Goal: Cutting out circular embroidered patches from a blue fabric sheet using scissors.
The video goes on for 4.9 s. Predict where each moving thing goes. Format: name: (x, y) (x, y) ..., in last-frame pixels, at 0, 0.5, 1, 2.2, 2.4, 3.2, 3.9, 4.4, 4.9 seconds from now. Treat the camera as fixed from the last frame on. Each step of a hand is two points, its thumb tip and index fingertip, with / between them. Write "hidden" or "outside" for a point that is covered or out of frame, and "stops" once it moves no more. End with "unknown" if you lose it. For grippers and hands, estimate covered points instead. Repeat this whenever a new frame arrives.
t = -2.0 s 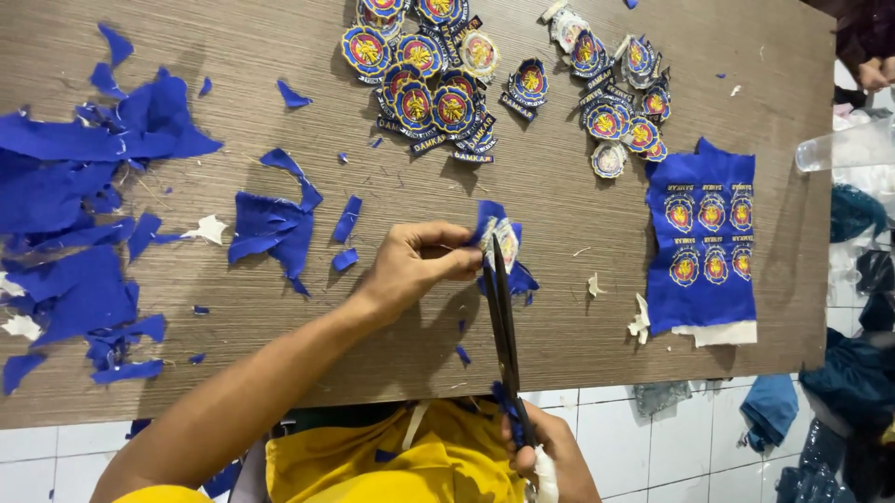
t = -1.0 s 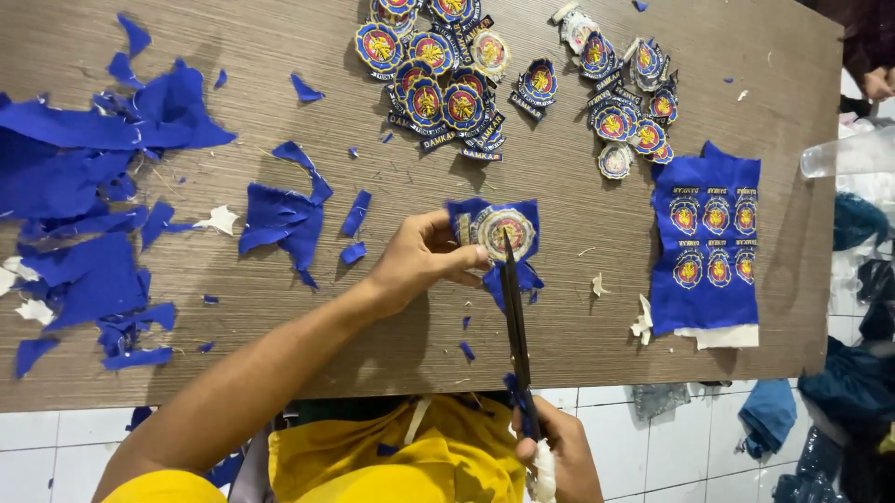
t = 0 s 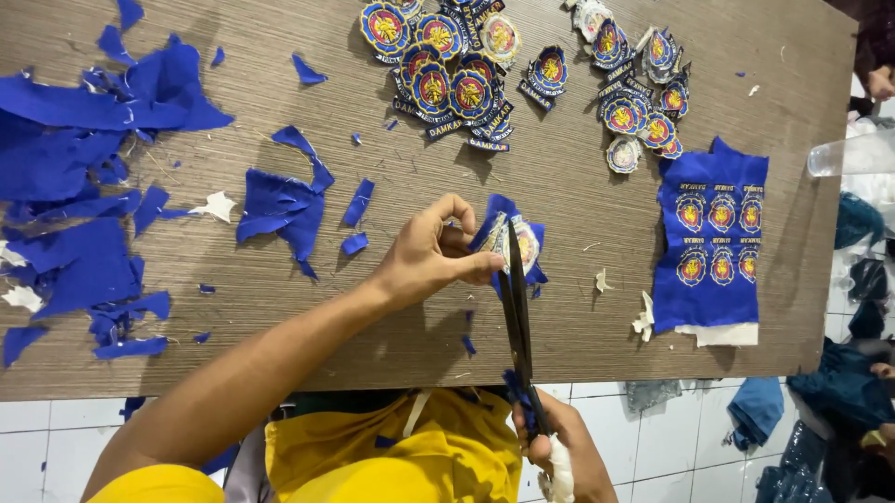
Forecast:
large black scissors: (522, 349) (519, 346) (517, 344) (512, 335) stops
embroidered patch with blue fabric border: (512, 242) (512, 245) (511, 243) (495, 239) (493, 237) (488, 239) (490, 262) stops
left hand: (499, 263)/(467, 236) (497, 261)/(451, 230) (497, 257)/(453, 230) (499, 263)/(499, 252) (498, 261)/(502, 251) (495, 256)/(502, 240) (502, 272)/(495, 247) (506, 271)/(503, 268) (501, 273)/(501, 259)
right hand: (545, 437)/(517, 427) (540, 432)/(516, 422) (524, 420)/(513, 420) (526, 422)/(497, 409) (521, 419)/(496, 406) (515, 416)/(499, 409) (518, 413)/(493, 400) (517, 409)/(496, 398) (519, 413)/(503, 407)

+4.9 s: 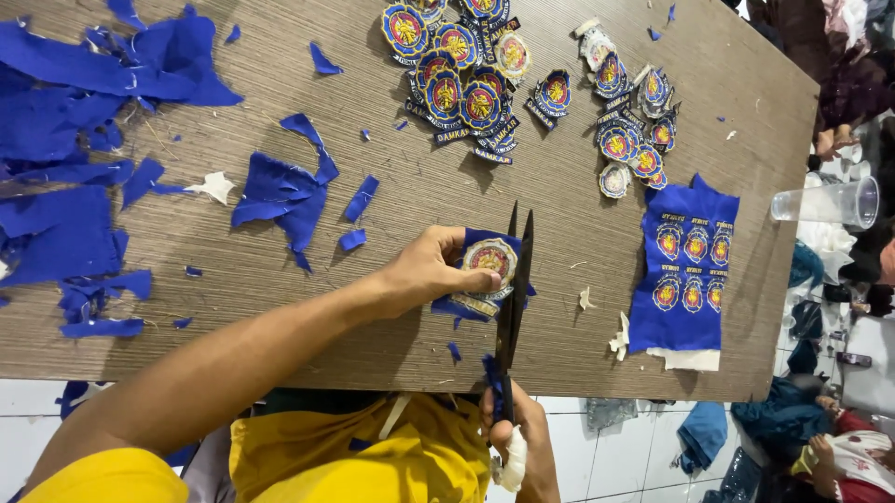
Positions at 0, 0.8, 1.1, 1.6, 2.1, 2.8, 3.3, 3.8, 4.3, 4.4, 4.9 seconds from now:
large black scissors: (506, 340) (504, 339) (504, 341) (506, 338) (508, 334) (514, 370) (514, 367) (512, 361) stops
embroidered patch with blue fabric border: (487, 268) (487, 274) (486, 273) (487, 288) (492, 282) (490, 260) stops
right hand: (506, 422)/(485, 415) (510, 424)/(482, 414) (508, 421)/(485, 413) (510, 424)/(481, 410) (500, 412)/(483, 406) (532, 450)/(491, 436) (534, 451)/(496, 443) (531, 445)/(495, 435) (533, 446)/(495, 437) (534, 446)/(494, 437) (525, 435)/(493, 433)

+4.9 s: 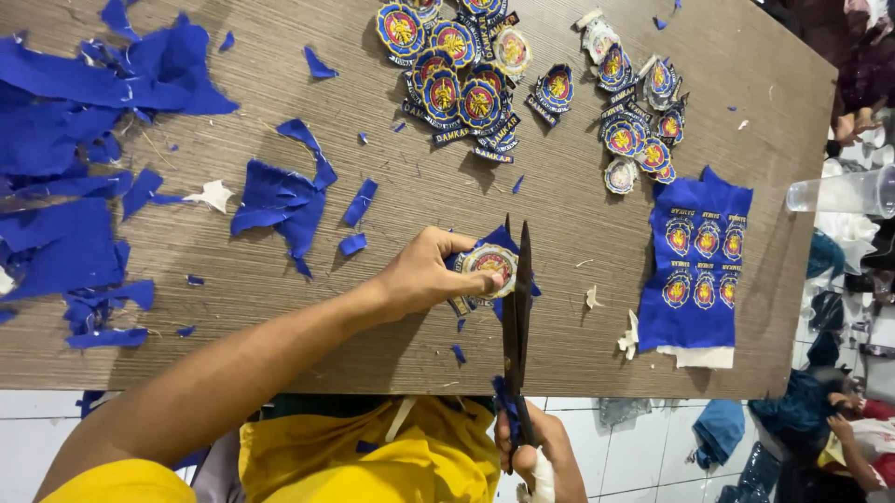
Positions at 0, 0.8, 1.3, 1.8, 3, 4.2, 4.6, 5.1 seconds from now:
embroidered patch with blue fabric border: (488, 268) (489, 273) (489, 274) (494, 284) (489, 282) (485, 292) stops
left hand: (499, 283)/(499, 280) (504, 286)/(503, 282) (504, 288)/(506, 279) (506, 295)/(511, 291) (504, 302)/(501, 294) (504, 295)/(504, 300) (505, 296)/(508, 302) (506, 298)/(511, 304)
right hand: (529, 440)/(499, 437) (533, 446)/(498, 434) (533, 445)/(501, 430) (519, 435)/(490, 419) (529, 448)/(505, 435) (528, 455)/(497, 440) (517, 445)/(487, 426) (514, 437)/(487, 426)

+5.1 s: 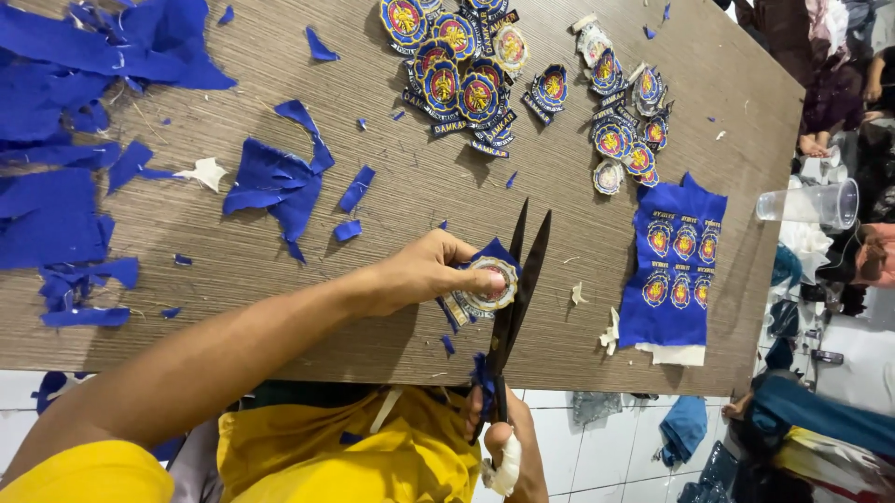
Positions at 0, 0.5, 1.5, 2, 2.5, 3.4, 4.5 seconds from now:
large black scissors: (501, 340) (498, 350) (497, 342) (497, 338) (496, 338) (528, 341) (497, 355)
embroidered patch with blue fabric border: (485, 281) (475, 283) (474, 285) (474, 285) (479, 291) (492, 247) (483, 245)
left hand: (499, 286)/(503, 293) (491, 291)/(475, 301) (498, 282)/(481, 299) (498, 278)/(485, 298) (501, 281)/(474, 304) (492, 278)/(486, 244) (497, 278)/(491, 258)
right hand: (503, 422)/(474, 414) (506, 438)/(481, 427) (511, 433)/(476, 419) (508, 428)/(475, 411) (498, 426)/(467, 407) (521, 396)/(492, 397) (511, 440)/(477, 422)

